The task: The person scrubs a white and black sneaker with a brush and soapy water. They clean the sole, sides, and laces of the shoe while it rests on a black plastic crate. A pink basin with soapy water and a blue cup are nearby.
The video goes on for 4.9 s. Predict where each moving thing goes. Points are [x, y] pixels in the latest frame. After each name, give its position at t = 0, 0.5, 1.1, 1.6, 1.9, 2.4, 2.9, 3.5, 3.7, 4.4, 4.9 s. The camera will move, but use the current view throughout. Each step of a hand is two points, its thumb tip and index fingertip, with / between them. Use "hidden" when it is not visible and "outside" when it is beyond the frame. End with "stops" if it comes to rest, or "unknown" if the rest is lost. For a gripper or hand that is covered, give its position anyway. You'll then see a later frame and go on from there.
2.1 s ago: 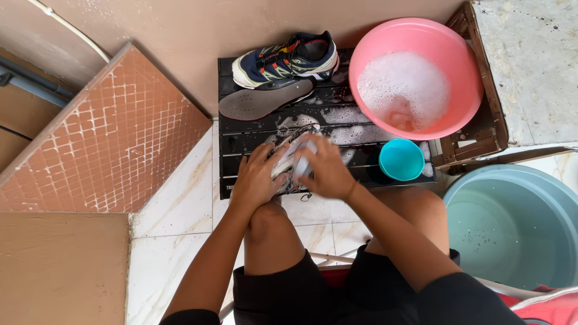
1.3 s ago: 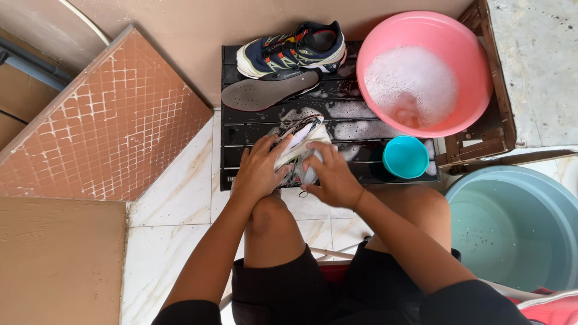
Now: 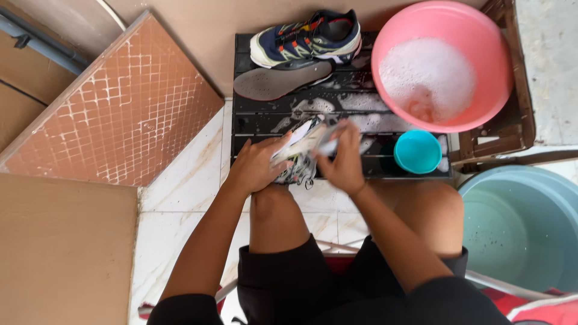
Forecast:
small white scrub brush: [328, 143] [318, 147] [326, 127] [309, 143] [313, 133] [302, 146] [325, 130] [323, 131] [319, 131] [336, 119] [335, 117]
left hand: [288, 161]/[292, 131] [274, 148]/[288, 132] [278, 150]/[288, 132] [278, 152]/[290, 134] [280, 153]/[290, 131] stops
right hand: [311, 152]/[331, 141] [299, 154]/[316, 143] [316, 131]/[331, 124] [296, 152]/[309, 141] [301, 140]/[310, 127] [289, 159]/[300, 145] [312, 139]/[325, 125] [309, 141]/[321, 126] [303, 142]/[319, 126] [326, 125]/[342, 114] [325, 120]/[341, 114]

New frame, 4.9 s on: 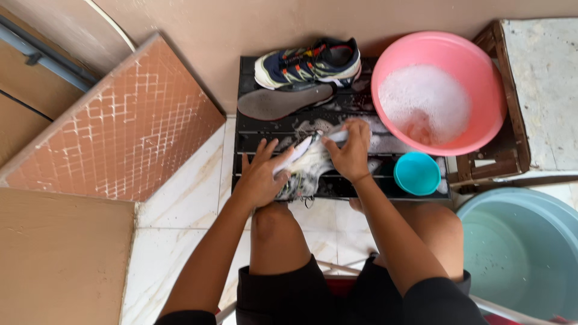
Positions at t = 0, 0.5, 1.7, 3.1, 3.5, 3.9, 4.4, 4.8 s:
small white scrub brush: [337, 136] [330, 138] [331, 138] [336, 130] [327, 147] [334, 143] [341, 143] [340, 146]
left hand: [287, 172]/[293, 147] [287, 174]/[294, 147] [287, 174]/[294, 146] [289, 173]/[293, 146] [296, 176]/[293, 147] [297, 181]/[292, 150] [304, 187]/[295, 146] [298, 182]/[294, 148]
right hand: [327, 138]/[343, 133] [319, 143]/[333, 134] [319, 142]/[331, 135] [327, 131]/[341, 127] [317, 155]/[325, 145] [323, 150]/[336, 140] [330, 145]/[336, 138] [333, 148]/[340, 141]

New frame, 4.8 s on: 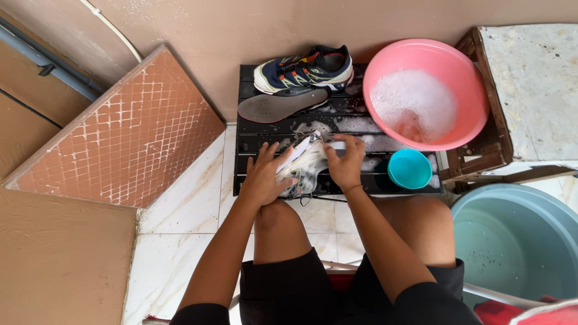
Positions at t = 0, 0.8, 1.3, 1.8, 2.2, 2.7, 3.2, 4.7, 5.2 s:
soapy white and black sneaker: [301, 166] [298, 166] [294, 166] [294, 166] [294, 167] [295, 166] [286, 170] [295, 166] [295, 167]
small white scrub brush: [335, 145] [333, 148] [316, 168] [314, 176] [316, 163] [327, 141] [300, 162] [327, 153] [324, 164]
right hand: [328, 147]/[335, 140] [323, 152]/[339, 144] [300, 173]/[313, 170] [300, 186]/[308, 178] [304, 167]/[316, 162] [318, 146]/[329, 138] [291, 168]/[297, 158] [316, 156]/[332, 151] [311, 171]/[323, 167]

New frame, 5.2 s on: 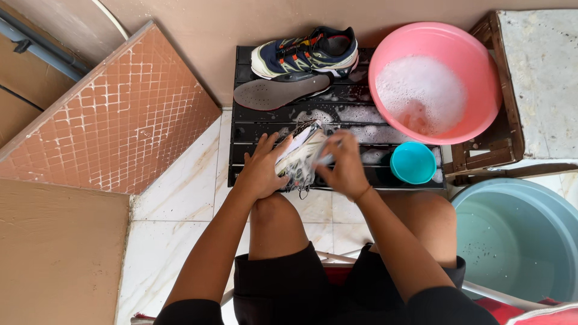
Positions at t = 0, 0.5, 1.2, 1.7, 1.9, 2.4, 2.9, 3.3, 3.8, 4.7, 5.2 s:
soapy white and black sneaker: [294, 159] [295, 159] [294, 159] [295, 158] [295, 158] [295, 159] [298, 158] [298, 158] [300, 152] [306, 147] [303, 155]
small white scrub brush: [324, 157] [321, 167] [315, 172] [324, 160] [333, 152] [332, 154] [341, 153] [328, 158] [335, 153] [339, 140] [332, 154]
left hand: [287, 177]/[291, 135] [287, 179]/[292, 135] [286, 176]/[291, 135] [287, 176]/[291, 134] [286, 177]/[290, 136] [287, 175]/[290, 136] [288, 178]/[297, 135] [290, 182]/[299, 133] [301, 188]/[299, 129] [306, 175]/[300, 128] [291, 173]/[302, 132]
right hand: [311, 164]/[323, 159] [309, 176]/[319, 168] [301, 183]/[313, 175] [312, 163]/[324, 160] [319, 156]/[332, 151] [320, 157]/[333, 154] [331, 153]/[344, 150] [315, 165]/[329, 163] [324, 150]/[337, 154] [330, 140]/[342, 140] [320, 155]/[331, 150]

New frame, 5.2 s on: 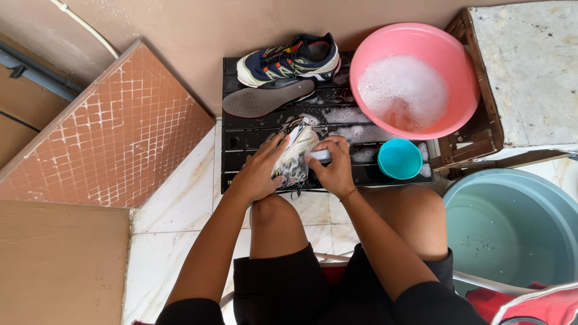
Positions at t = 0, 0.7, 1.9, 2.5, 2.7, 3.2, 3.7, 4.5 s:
small white scrub brush: [319, 155] [314, 153] [305, 167] [317, 143] [305, 159] [299, 140] [305, 134] [312, 134]
right hand: [308, 157]/[317, 151] [299, 156]/[312, 150] [291, 175]/[304, 171] [307, 147]/[315, 142] [289, 169]/[301, 159] [286, 148]/[296, 135] [291, 143]/[303, 130] [298, 138]/[314, 128]

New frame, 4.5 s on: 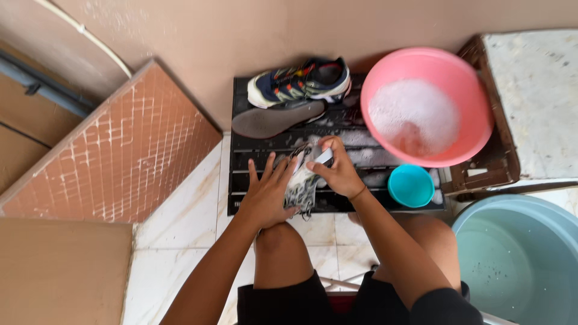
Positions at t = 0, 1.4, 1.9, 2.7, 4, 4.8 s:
right hand: [308, 162]/[324, 152] [306, 169]/[319, 157] [308, 170]/[321, 160] [316, 159]/[324, 146] [303, 169]/[314, 156] [307, 176]/[322, 165]

